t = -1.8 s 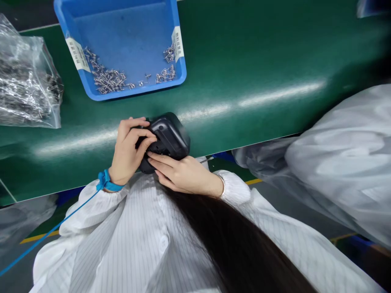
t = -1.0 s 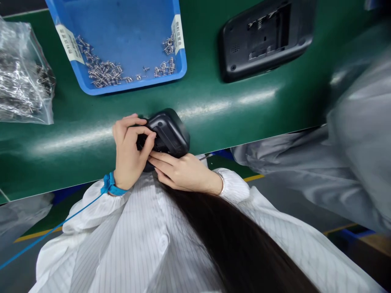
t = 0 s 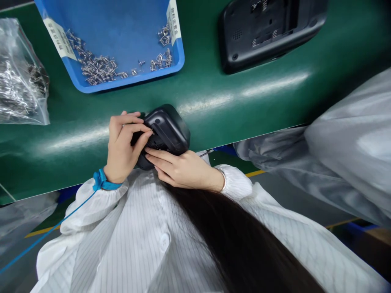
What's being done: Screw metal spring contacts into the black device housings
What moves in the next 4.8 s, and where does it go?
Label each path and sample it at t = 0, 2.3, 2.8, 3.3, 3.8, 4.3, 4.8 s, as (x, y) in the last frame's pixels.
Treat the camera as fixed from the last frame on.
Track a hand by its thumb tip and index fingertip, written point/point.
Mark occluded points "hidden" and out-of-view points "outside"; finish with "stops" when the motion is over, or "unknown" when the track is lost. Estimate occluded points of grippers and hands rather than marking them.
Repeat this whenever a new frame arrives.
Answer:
black device housing: (162, 136) (127, 150) (140, 157) hidden hidden hidden hidden
black device housing: (272, 28) (272, 28) (272, 28) (272, 28) (272, 28) (272, 28) (210, 80)
black-handled screwdriver: hidden hidden (222, 112) (215, 124) (213, 117) (215, 108) hidden
left hand: (149, 132)/(147, 130) (161, 132)/(165, 103) (145, 180)/(162, 172) outside (123, 65)/(121, 56) (131, 61)/(135, 74) (137, 116)/(155, 110)

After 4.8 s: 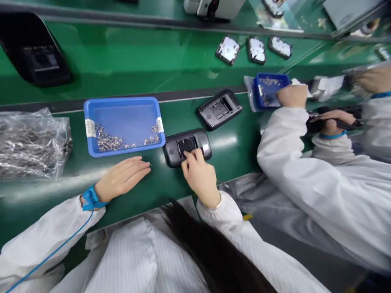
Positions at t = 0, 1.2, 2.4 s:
black device housing: (188, 147) (170, 177) (154, 182)
black-handled screwdriver: hidden (172, 212) (173, 203)
left hand: (140, 174)/(153, 170) (150, 149)/(151, 135) (153, 194)/(149, 195)
right hand: (187, 157)/(185, 149) (164, 205)/(160, 204) (161, 196)/(156, 189)

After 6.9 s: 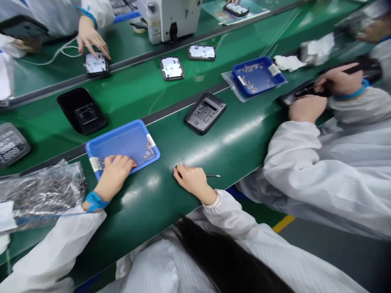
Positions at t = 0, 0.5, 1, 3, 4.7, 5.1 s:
black device housing: (205, 112) (208, 110) (156, 211) (153, 209) (89, 110) (89, 110)
black-handled screwdriver: (195, 173) (224, 133) hidden (161, 194) (192, 181) (192, 180)
left hand: (133, 164)/(134, 166) (127, 171)/(123, 168) (150, 215)/(152, 216) (155, 202)/(154, 179) unknown
right hand: (175, 168)/(180, 173) (202, 123)/(201, 119) (153, 249)/(145, 233) (161, 188)/(178, 191) (170, 178)/(177, 184) (170, 177)/(178, 184)

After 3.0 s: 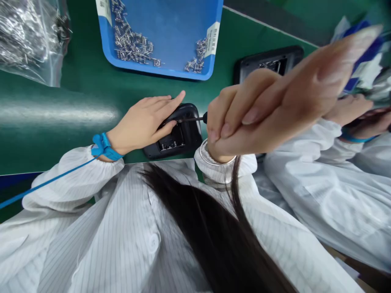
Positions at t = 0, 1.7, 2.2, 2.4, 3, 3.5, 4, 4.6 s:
black device housing: (269, 67) (269, 67) (269, 67) (269, 67) (236, 92) (167, 122) stops
black-handled screwdriver: (205, 118) (216, 126) (215, 125) (214, 125) (205, 141) (194, 159) (199, 157) (188, 157)
right hand: (251, 101)/(217, 126) (198, 108)/(196, 121) (197, 108)/(194, 122) (196, 108)/(194, 121) (237, 108)/(238, 93) (181, 147)/(174, 138) (186, 144)/(180, 133) (179, 145)/(173, 136)

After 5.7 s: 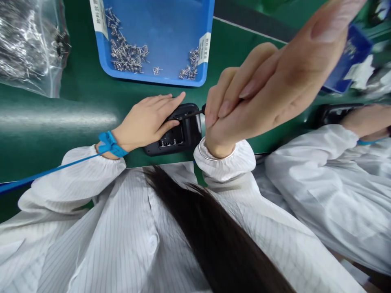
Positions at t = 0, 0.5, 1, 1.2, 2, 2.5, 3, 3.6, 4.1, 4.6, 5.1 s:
black device housing: (173, 131) (175, 134) (159, 130) (147, 155) outside outside outside outside outside hidden hidden
black device housing: (265, 81) (265, 81) (265, 81) (265, 81) (265, 81) (265, 81) (232, 131) (154, 130) (155, 128) (157, 129) (159, 127)
black-handled screwdriver: (203, 111) (217, 128) (225, 137) (215, 134) (215, 127) (229, 131) (219, 150) (173, 164) (177, 159) (176, 169) hidden
left hand: (178, 125)/(185, 96) (174, 121)/(181, 96) (168, 164)/(184, 147) (146, 177)/(165, 167) (184, 28)/(169, 33) (153, 63)/(146, 65) (173, 156)/(154, 145) (153, 147)/(144, 148) (160, 155)/(150, 150) (155, 133)/(154, 130) (157, 115)/(156, 116)

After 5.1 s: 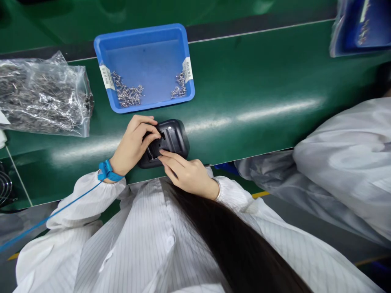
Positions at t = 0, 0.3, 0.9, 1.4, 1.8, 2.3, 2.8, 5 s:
black device housing: (163, 143) (163, 143) (165, 142) (167, 142) (166, 141) (166, 141) (166, 143) outside
black device housing: hidden hidden (268, 91) (268, 91) (268, 91) (268, 91) hidden (280, 80)
black-handled screwdriver: hidden hidden hidden hidden hidden hidden (164, 127) (248, 118)
left hand: (158, 134)/(158, 135) (159, 136)/(161, 134) (159, 134)/(159, 134) (160, 135)/(159, 135) (159, 133)/(159, 134) (168, 138)/(171, 112) (169, 138)/(171, 113) unknown

